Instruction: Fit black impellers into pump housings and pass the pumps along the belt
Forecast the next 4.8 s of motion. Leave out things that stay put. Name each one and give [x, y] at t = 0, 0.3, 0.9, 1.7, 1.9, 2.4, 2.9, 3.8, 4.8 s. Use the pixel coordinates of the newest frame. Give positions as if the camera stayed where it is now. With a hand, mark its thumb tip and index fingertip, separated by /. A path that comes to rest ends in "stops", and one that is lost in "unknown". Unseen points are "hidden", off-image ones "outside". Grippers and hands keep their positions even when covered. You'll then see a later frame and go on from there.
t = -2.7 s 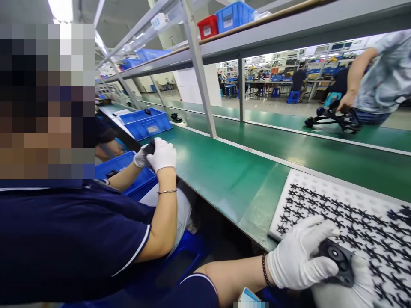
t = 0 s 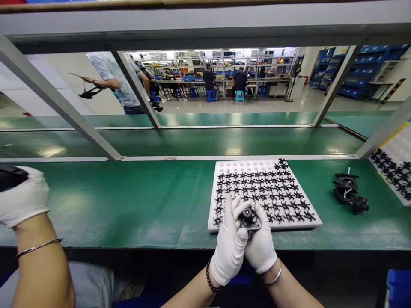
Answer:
black pump housing: [249, 219] [261, 212] [246, 218] [256, 211] [257, 212] [244, 209] [186, 187] [149, 92] [215, 141]
black pump body with cable: hidden hidden [161, 167] [161, 167] [161, 167] [166, 165] [149, 181] [147, 113] [216, 142]
left hand: [244, 230]/[232, 195] [224, 219]/[222, 191] [239, 226]/[236, 192] [207, 196]/[214, 186] [184, 175]/[180, 167] [175, 162]/[169, 163] [131, 171]/[146, 190] [116, 109]/[156, 109] [223, 145]/[211, 139]
right hand: [253, 206]/[248, 204] [267, 199]/[254, 198] [260, 201]/[249, 207] [279, 198]/[262, 195] [280, 201]/[264, 198] [266, 196]/[254, 195] [188, 175]/[190, 170] [196, 186]/[198, 183] [313, 158]/[321, 157]

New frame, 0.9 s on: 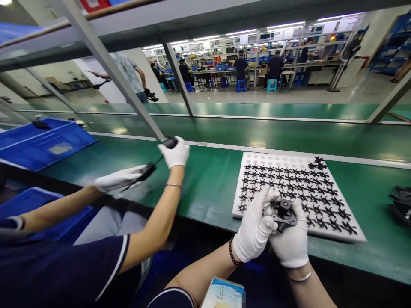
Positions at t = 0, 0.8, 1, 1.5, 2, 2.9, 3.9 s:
black pump housing: [283, 212] [292, 208] [292, 209] [277, 202] [220, 171] [195, 77] [245, 131]
black pump body with cable: [170, 144] [170, 144] [170, 144] [196, 148] [182, 160] [192, 97] [247, 131]
left hand: [271, 218]/[267, 184] [237, 183]/[243, 174] [215, 161]/[211, 152] [207, 147]/[202, 148] [176, 150]/[185, 168] [172, 92]/[201, 94] [252, 136]/[241, 129]
right hand: [292, 199]/[278, 202] [315, 200]/[293, 193] [315, 203]/[294, 197] [298, 195]/[284, 191] [223, 160]/[223, 156] [228, 171]/[229, 169] [364, 162]/[378, 162]

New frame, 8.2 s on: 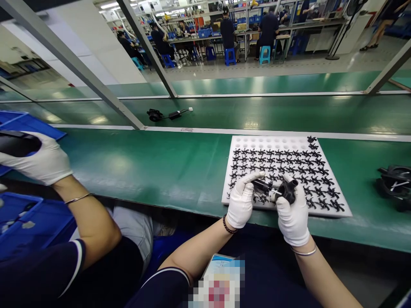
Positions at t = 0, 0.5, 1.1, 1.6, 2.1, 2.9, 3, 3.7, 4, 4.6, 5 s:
black pump housing: [288, 191] [280, 196] [284, 193] [287, 188] [285, 198] [293, 199] [289, 201] [286, 184] [288, 185] [316, 174] [278, 159]
left hand: [251, 181]/[256, 173] [249, 175]/[254, 172] [249, 179]/[254, 174] [255, 183]/[257, 175] [253, 178]/[256, 175] [254, 183]/[256, 179] [253, 182]/[257, 178] [269, 189]/[267, 180] [260, 193]/[265, 167] [222, 148]/[219, 137] [200, 141]/[191, 132]
right hand: [273, 197]/[288, 175] [262, 199]/[282, 175] [266, 198]/[283, 174] [280, 193]/[280, 176] [265, 200]/[285, 177] [269, 205]/[291, 177] [266, 206]/[288, 179] [278, 188]/[276, 172] [296, 175]/[275, 174] [303, 171]/[286, 169] [299, 166]/[282, 167]

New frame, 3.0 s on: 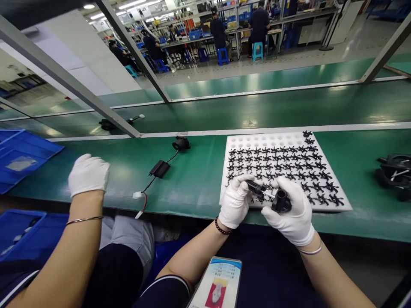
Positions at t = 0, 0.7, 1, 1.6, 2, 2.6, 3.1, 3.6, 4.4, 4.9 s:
black pump housing: [281, 201] [276, 184] [278, 186] [301, 174] [248, 165] [177, 140] outside [263, 68] [245, 73] [245, 73]
black pump body with cable: [181, 144] [181, 144] [181, 144] [181, 144] [183, 140] [177, 149] [203, 11] [259, 84] [245, 81] [245, 81]
left hand: [248, 183]/[252, 178] [264, 189]/[262, 180] [253, 195]/[259, 167] [215, 151]/[212, 139] [196, 145]/[186, 136] [207, 167]/[206, 135] [228, 20]/outside [261, 111]/[253, 102] [306, 138]/[318, 132] [304, 138]/[314, 128]
right hand: [262, 207]/[281, 178] [273, 187]/[271, 171] [291, 173]/[271, 172] [299, 168]/[281, 167] [294, 163]/[276, 165] [199, 150]/[203, 129] [227, 115]/[231, 113] [281, 114]/[284, 111] unknown

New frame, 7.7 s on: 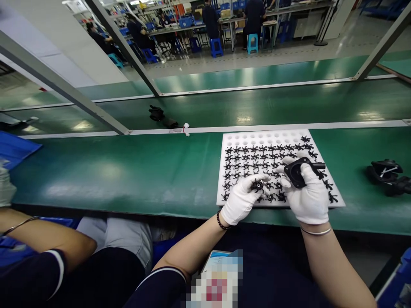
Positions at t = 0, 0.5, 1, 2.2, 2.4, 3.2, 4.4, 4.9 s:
black pump housing: [301, 172] [295, 183] [289, 188] [284, 186] [280, 185] [280, 184] [280, 176] [254, 160]
black impeller: [258, 186] [261, 186] [261, 185] [269, 182] [268, 182] hidden hidden hidden
black pump body with cable: hidden hidden hidden hidden hidden hidden [178, 143] [184, 132]
left hand: [265, 189]/[268, 176] [263, 190]/[264, 175] [263, 190]/[263, 176] [270, 190]/[265, 175] [270, 186]/[266, 174] [261, 174]/[264, 172] [189, 151]/[167, 137] [179, 123]/[183, 129]
right hand: [306, 163]/[300, 155] [295, 196]/[297, 165] [274, 203]/[288, 171] [280, 196]/[288, 168] [290, 191]/[283, 165] [294, 179]/[278, 168] [294, 164]/[272, 165] [264, 148]/[253, 146]

